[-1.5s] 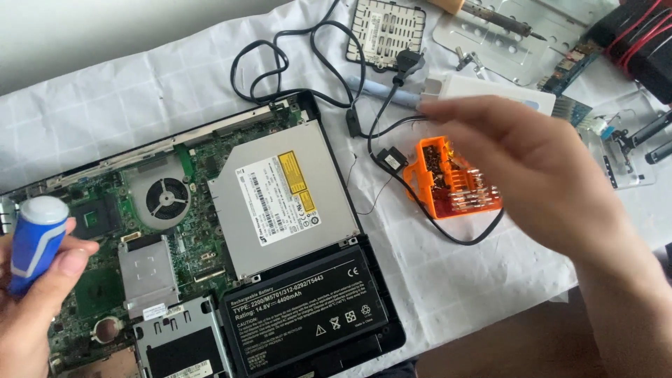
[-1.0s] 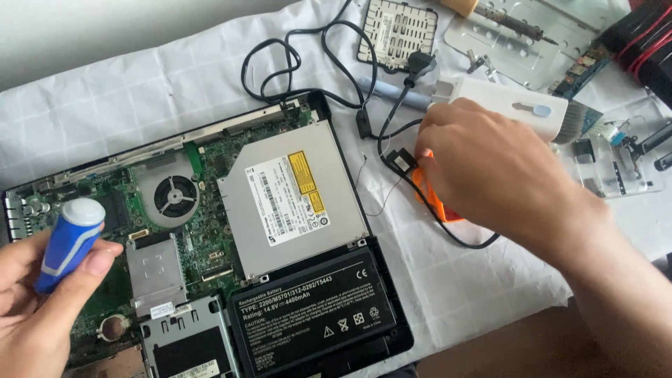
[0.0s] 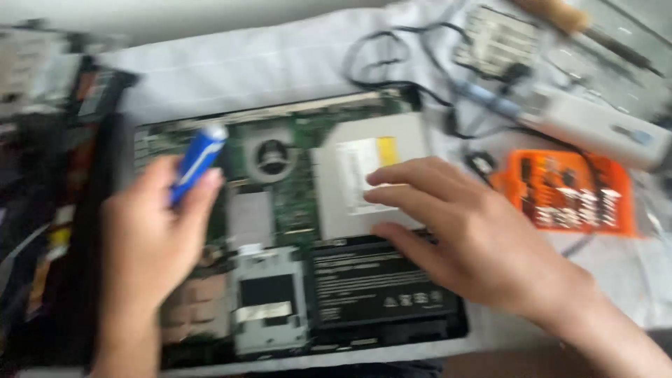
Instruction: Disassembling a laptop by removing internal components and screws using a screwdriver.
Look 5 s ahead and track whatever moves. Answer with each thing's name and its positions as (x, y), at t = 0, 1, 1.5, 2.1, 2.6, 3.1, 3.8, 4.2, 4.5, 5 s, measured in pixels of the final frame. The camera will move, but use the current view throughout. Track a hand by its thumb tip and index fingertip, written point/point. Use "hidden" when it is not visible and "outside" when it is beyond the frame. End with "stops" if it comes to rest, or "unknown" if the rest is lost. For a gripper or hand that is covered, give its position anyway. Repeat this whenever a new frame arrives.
blue and grey screwdriver: (193, 170) (191, 177) (201, 177) (221, 194) (219, 192) (217, 195) (197, 199) (155, 197) (115, 196) (194, 221)
small silver finned heatsink plate: (251, 220) (251, 220) (260, 217) (369, 204) (560, 183) (417, 183) outside stops
left hand: (212, 179)/(198, 181) (210, 188)/(199, 205) (215, 189)/(201, 203) (235, 207)/(222, 205) (238, 207)/(224, 206) (236, 213)/(234, 215) (202, 209)/(199, 204) (195, 212)/(199, 210) (112, 235)/(179, 235) (215, 260)/(229, 231)
right hand: (378, 230)/(368, 195) (247, 255)/(215, 182) (256, 240)/(238, 184) (381, 192)/(374, 163) (584, 156)/(572, 144) (444, 165)/(430, 148) outside outside (185, 153)/(185, 143) (241, 252)/(219, 215)

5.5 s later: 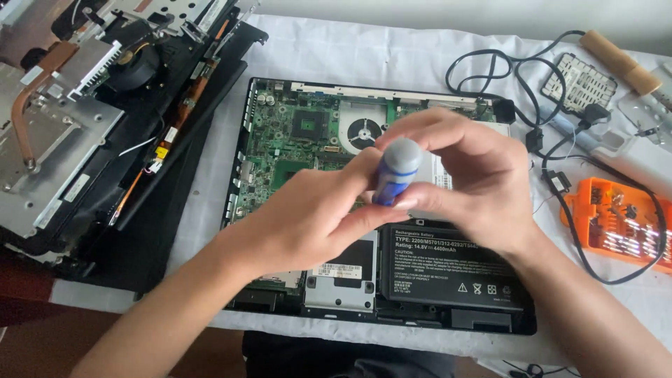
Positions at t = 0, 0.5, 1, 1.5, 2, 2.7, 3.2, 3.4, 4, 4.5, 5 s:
blue and grey screwdriver: (393, 181) (410, 179) (407, 178) (408, 173) (403, 178) (408, 168) (402, 175) (400, 164) (403, 160) (395, 162) (397, 168)
left hand: (393, 219)/(396, 179) (396, 214)/(426, 167) (396, 218)/(413, 161) (392, 230)/(426, 199) (397, 224)/(420, 147) (394, 229)/(380, 219) (398, 227)/(376, 216) (391, 223)/(408, 202) (390, 225)/(397, 218) (401, 216)/(378, 216) (396, 218)/(384, 214)
right hand: (400, 205)/(406, 158) (401, 215)/(414, 158) (405, 206)/(407, 160) (395, 201)/(382, 172) (397, 226)/(380, 180) (384, 214)/(374, 186) (386, 215)/(371, 162) (389, 200)/(370, 181) (388, 206)/(368, 181) (384, 207)/(371, 182) (384, 211)/(371, 180)

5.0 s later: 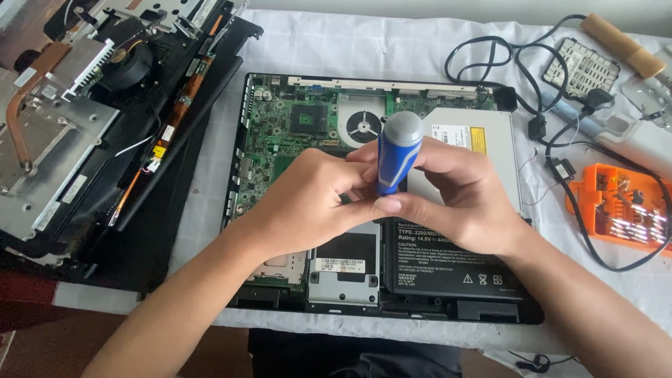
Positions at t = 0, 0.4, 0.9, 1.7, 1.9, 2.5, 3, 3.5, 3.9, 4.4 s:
blue and grey screwdriver: (396, 160) (398, 158) (314, 135) (304, 155) (307, 172) (322, 176) (316, 170) (321, 172) (329, 163) (329, 154)
left hand: (396, 211)/(384, 208) (396, 213)/(383, 209) (327, 190)/(330, 171) (313, 192)/(311, 179) (316, 202)/(311, 183) (324, 205)/(308, 196) (323, 207)/(312, 189) (323, 212)/(327, 194) (322, 207)/(321, 201) (324, 212)/(326, 188)
right hand: (384, 204)/(370, 173) (384, 204)/(369, 174) (375, 201)/(348, 157) (380, 185)/(363, 162) (378, 183)/(362, 157) (300, 205)/(312, 166) (310, 196)/(290, 174) (312, 203)/(280, 152) (314, 196)/(289, 166) (311, 199)/(289, 171)

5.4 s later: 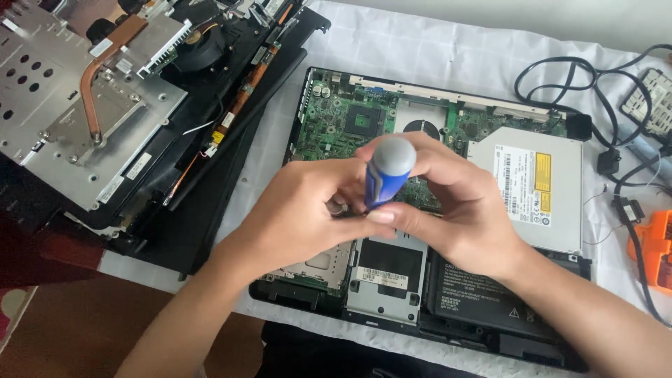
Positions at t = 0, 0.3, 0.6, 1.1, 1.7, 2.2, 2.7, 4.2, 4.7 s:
blue and grey screwdriver: (384, 178) (386, 180) (395, 166) (394, 177) (396, 177) (393, 179) (386, 179) (445, 246) (449, 264)
left hand: (393, 234)/(374, 207) (385, 222)/(375, 207) (380, 216)/(388, 210) (384, 221)/(375, 206) (380, 217)/(349, 217) (380, 220)/(350, 217) (390, 220)/(384, 192) (441, 300)/(433, 282) (430, 297)/(416, 288)
right hand: (379, 217)/(375, 189) (378, 218)/(369, 188) (378, 211)/(366, 190) (377, 214)/(365, 188) (377, 215)/(365, 182) (380, 220)/(369, 176) (383, 215)/(370, 191) (433, 306)/(430, 266) (437, 322)/(424, 279)

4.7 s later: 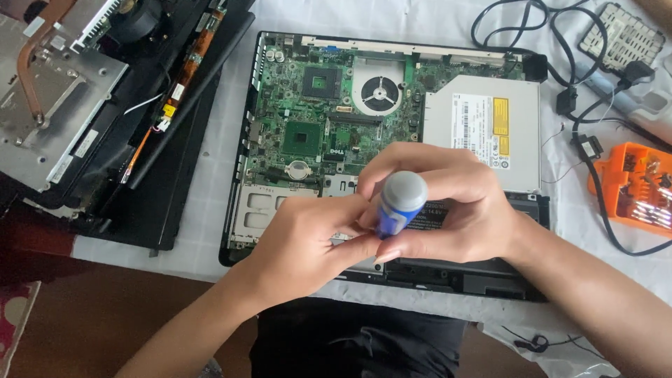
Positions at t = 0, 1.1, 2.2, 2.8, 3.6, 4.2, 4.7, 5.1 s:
blue and grey screwdriver: (397, 209) (408, 195) (405, 219) (405, 232) (406, 249) (405, 248) (452, 243) (420, 232)
left hand: (386, 245)/(373, 237) (389, 238)/(372, 227) (425, 260)/(427, 153) (461, 277)/(455, 242) (458, 261)/(466, 226) (460, 262)/(469, 236) (464, 276)/(509, 254) (447, 277)/(493, 195)
right hand: (381, 260)/(370, 224) (385, 240)/(380, 223) (406, 251)/(367, 206) (395, 239)/(416, 252) (398, 235)/(428, 246) (401, 235)/(417, 245) (419, 261)/(410, 239) (399, 263)/(374, 240)

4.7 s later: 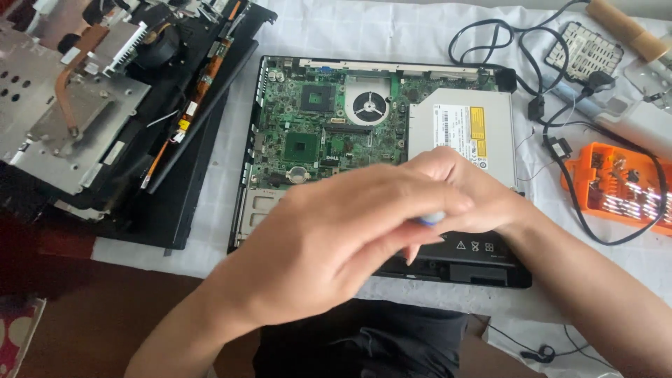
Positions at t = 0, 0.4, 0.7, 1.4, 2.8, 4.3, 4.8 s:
blue and grey screwdriver: (426, 219) (397, 209) (402, 216) (387, 223) (383, 204) (377, 211) (356, 190)
left hand: (432, 239)/(459, 212) (415, 236)/(445, 167) (453, 267)/(421, 181) (435, 267)/(416, 181) (413, 264)/(413, 150) (395, 244)/(378, 240) (388, 230)/(390, 223)
right hand: (403, 243)/(396, 226) (385, 243)/(363, 224) (397, 243)/(378, 227) (396, 248)/(372, 230) (375, 242)/(370, 230) (374, 242)/(372, 240) (378, 226)/(390, 238)

